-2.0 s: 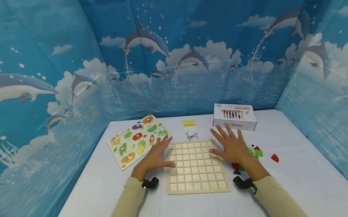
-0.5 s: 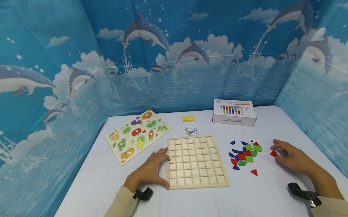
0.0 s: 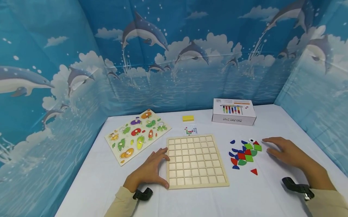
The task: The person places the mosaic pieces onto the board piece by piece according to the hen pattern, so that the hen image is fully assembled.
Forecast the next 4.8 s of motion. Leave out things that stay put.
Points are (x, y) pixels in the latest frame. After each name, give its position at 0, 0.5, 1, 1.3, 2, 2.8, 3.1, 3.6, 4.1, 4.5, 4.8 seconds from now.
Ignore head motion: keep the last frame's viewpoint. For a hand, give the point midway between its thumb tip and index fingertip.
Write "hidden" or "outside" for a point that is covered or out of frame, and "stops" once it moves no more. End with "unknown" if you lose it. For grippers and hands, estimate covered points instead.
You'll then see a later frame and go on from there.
small red triangle piece: (256, 143) (256, 143) (256, 143) (256, 143) (260, 142) (260, 141) (260, 141) (258, 139) (243, 133) (224, 134) (201, 141)
right hand: (269, 147) (264, 145) (268, 150) (264, 146) (265, 145) (267, 144) (267, 144) (264, 141) (248, 136) (231, 135) (208, 142)

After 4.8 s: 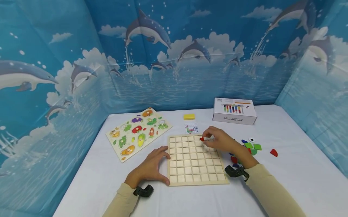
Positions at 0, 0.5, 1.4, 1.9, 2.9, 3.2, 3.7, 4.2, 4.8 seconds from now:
small red triangle piece: (202, 139) (180, 146) (173, 150) stops
right hand: (209, 141) (187, 147) (180, 151) stops

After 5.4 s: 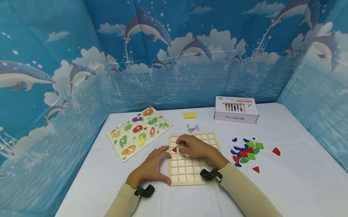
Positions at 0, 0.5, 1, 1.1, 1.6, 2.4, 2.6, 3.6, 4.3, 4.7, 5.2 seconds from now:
red quarter-circle piece: (277, 151) (277, 151) (277, 151) (277, 151) (276, 151) (272, 149) (270, 148) (267, 143) stops
right hand: (183, 147) (213, 141) (260, 141) (266, 144) (282, 153) (280, 148) (280, 147) (274, 145) stops

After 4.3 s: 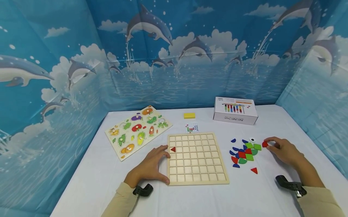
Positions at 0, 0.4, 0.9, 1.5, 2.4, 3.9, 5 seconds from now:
red quarter-circle piece: (265, 144) (265, 145) (265, 144) (266, 140) (224, 129) (180, 141) (179, 143)
right hand: (272, 146) (272, 146) (272, 145) (273, 141) (231, 131) (187, 141) (186, 143)

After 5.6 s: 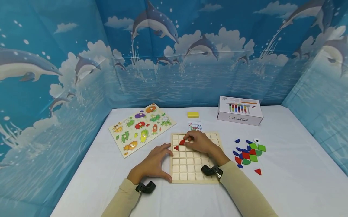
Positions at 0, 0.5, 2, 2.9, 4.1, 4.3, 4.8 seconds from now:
right hand: (189, 143) (189, 142) (225, 133) (261, 140) stops

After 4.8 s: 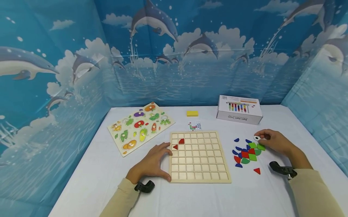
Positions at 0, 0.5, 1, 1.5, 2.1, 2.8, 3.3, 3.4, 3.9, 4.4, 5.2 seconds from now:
white round eye piece: (257, 138) (258, 137) (253, 134) (233, 133) (200, 138) (183, 144) (182, 146) stops
right hand: (262, 139) (263, 138) (258, 136) (237, 135) (205, 139) (188, 145) stops

